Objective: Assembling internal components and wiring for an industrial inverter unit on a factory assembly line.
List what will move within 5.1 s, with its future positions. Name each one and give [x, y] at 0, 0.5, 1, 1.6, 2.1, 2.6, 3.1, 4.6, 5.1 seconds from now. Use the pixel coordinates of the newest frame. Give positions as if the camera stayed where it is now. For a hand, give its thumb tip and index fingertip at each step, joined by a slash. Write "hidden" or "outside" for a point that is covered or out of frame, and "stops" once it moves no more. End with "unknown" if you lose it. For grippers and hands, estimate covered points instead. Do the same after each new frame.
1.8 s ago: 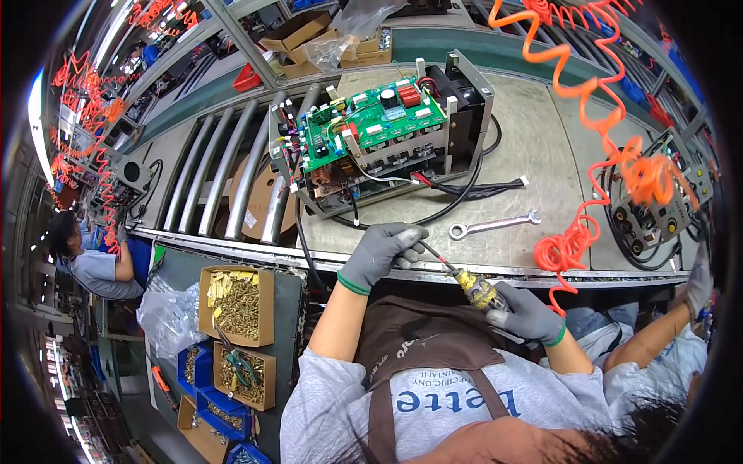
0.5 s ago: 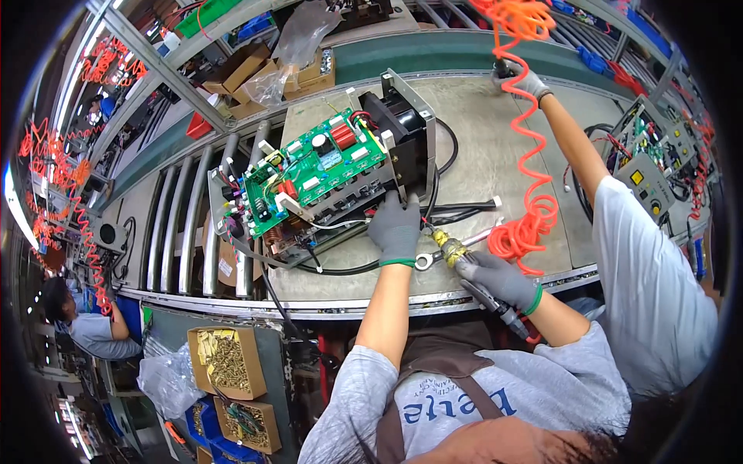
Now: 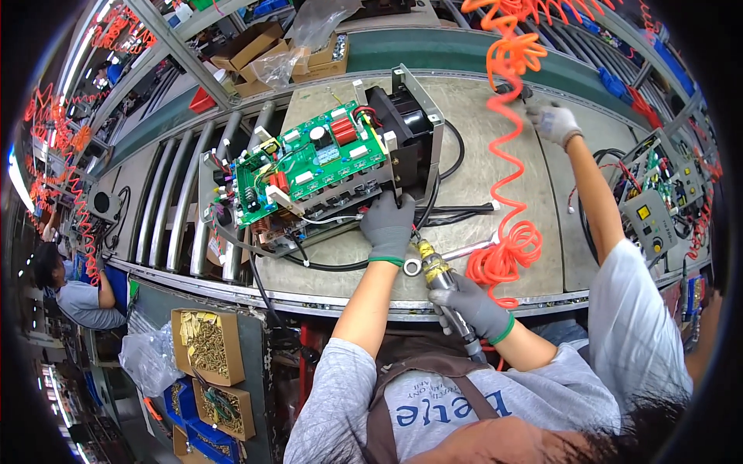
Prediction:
open inverter unit with green circuit board: [325, 165] [325, 165] [325, 165] [326, 167] [320, 207] [399, 160] [427, 124] [370, 176] [377, 175]
pneumatic screwdriver with yellow tape: [443, 287] [430, 288] [429, 288] [475, 189] [456, 104] [528, 130] [521, 264] hidden [396, 338]
left hand: [404, 194]/[392, 203] [401, 194]/[391, 202] [397, 209]/[390, 198] [270, 245]/[251, 235] [346, 304]/[340, 301] [466, 233]/[458, 225] [454, 258]/[466, 245] [302, 251]/[285, 235] [225, 344]/[216, 342]
right hand: [432, 295]/[432, 292] [418, 296]/[421, 291] [414, 293]/[419, 286] [463, 192]/[461, 189] [451, 85]/[447, 96] [526, 141]/[515, 132] [514, 290]/[518, 257] [579, 120]/[572, 81] [402, 365]/[399, 331]

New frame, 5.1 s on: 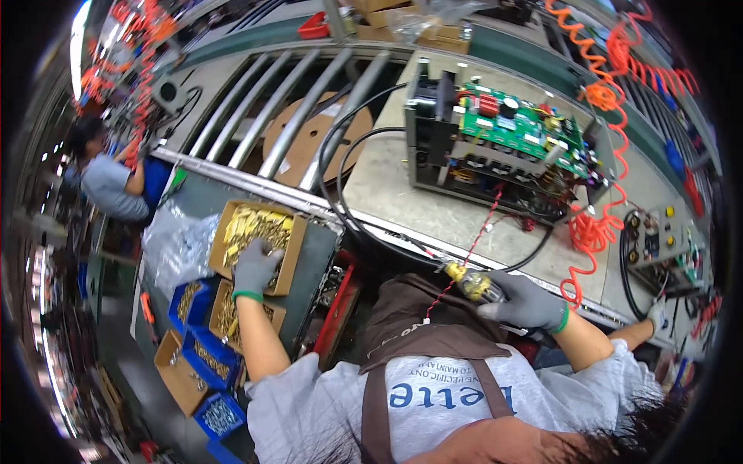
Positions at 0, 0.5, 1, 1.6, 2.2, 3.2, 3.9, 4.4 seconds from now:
pneumatic screwdriver with yellow tape: [482, 287] [483, 292] [472, 298] [485, 293] [486, 290] [492, 299] [482, 299] [479, 292]
yellow-green ground wire: hidden hidden hidden hidden hidden [437, 195] [435, 182] [435, 179]
small brass screw: hidden hidden hidden [438, 211] [443, 202] [459, 202] [441, 201] [439, 197]
left hand: [278, 252]/[266, 248] [261, 247]/[260, 248] [257, 229]/[253, 219] [437, 196]/[440, 186] [446, 191]/[448, 176] [432, 195]/[436, 185] stops
right hand: [482, 312]/[482, 283] [478, 316]/[482, 285] [468, 322]/[472, 290] [477, 317]/[482, 287] [478, 313]/[479, 286] [485, 320]/[487, 296] [476, 317]/[476, 302] [475, 307]/[473, 298]

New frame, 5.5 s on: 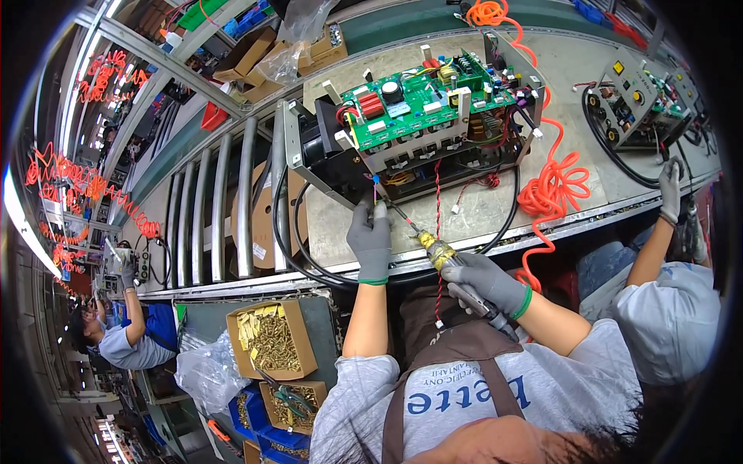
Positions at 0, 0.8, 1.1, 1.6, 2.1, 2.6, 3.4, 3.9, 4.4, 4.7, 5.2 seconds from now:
open inverter unit with green circuit board: [416, 122] [416, 122] [416, 122] [416, 122] [416, 122] [416, 122] [416, 122] [416, 122] [406, 123] [394, 120] [412, 112]
pneumatic screwdriver with yellow tape: [453, 267] [426, 283] [409, 286] [400, 284] [409, 284] [533, 266] [553, 151] stops
steel combination wrench: hidden hidden hidden hidden hidden hidden [483, 79] [535, 87] [599, 105] [584, 142] [542, 127]
yellow-green ground wire: [376, 197] [380, 188] [388, 188] [389, 192] [387, 191] [364, 195] hidden hidden [356, 153] stops
left hand: [379, 206]/[374, 201] [390, 185]/[376, 186] [396, 189]/[383, 189] [395, 191]/[381, 192] [394, 196]/[381, 193] [379, 200]/[365, 199] [368, 197]/[358, 200] [492, 155]/[480, 122] [531, 67]/[511, 46] [515, 39]/[491, 29] [519, 28]/[496, 21]
right hand: [447, 273]/[447, 278] [427, 270]/[415, 285] [404, 285]/[404, 298] [393, 288]/[399, 291] [404, 285]/[407, 293] [547, 270]/[535, 251] [499, 99]/[489, 88] [492, 105]/[494, 99] [608, 75]/[579, 84] [602, 114]/[566, 137] [526, 125]/[525, 129]

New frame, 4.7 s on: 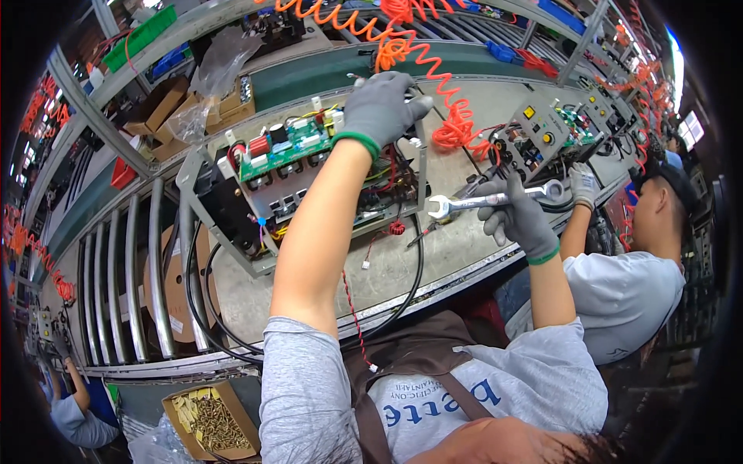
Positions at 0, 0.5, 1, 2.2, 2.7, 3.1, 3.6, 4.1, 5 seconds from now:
open inverter unit with green circuit board: [300, 186] [317, 175] [319, 169] [322, 167] [321, 172] [324, 170] [321, 170] [322, 169] [327, 157]
steel combination wrench: [495, 200] [452, 193] [434, 146] [441, 163] [413, 235] [443, 164] [408, 121] [426, 129] [424, 203]
left hand: [430, 101]/[406, 89] [435, 87]/[412, 79] [424, 78]/[408, 73] [422, 73]/[401, 64] [430, 79]/[411, 73] [432, 81]/[416, 69] [426, 65]/[409, 58] [424, 57]/[410, 53] [393, 58]/[367, 65]
right hand: [515, 169]/[476, 194] [435, 191]/[433, 193] [409, 152]/[419, 157] [411, 156]/[418, 171] [401, 210]/[402, 209] [414, 159]/[420, 174] [385, 140]/[390, 146] [399, 132]/[404, 149] [404, 177]/[410, 184]

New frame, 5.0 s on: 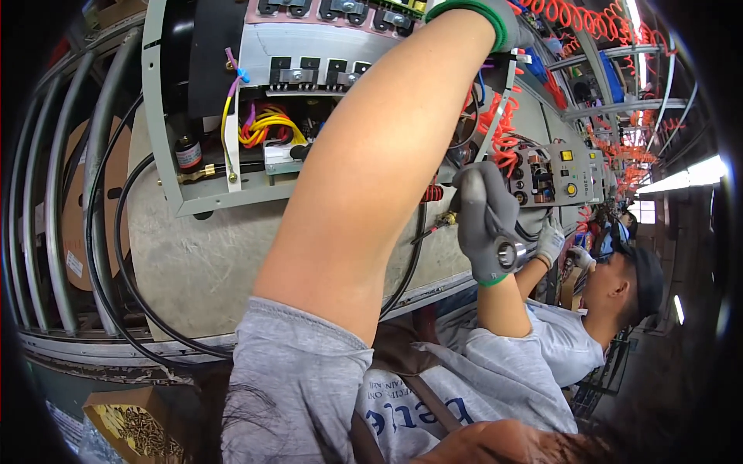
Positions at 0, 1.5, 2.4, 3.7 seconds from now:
open inverter unit with green circuit board: [323, 75] [307, 93] [301, 97] [313, 103]
steel combination wrench: [490, 226] [542, 123] [531, 141] [473, 245]
left hand: [505, 22]/[461, 4] [539, 37]/[505, 18] [525, 36]/[503, 20] [531, 49]/[500, 26]
right hand: [470, 176]/[461, 180] [489, 112]/[479, 111] [493, 151]/[487, 131] [450, 217]/[453, 222]

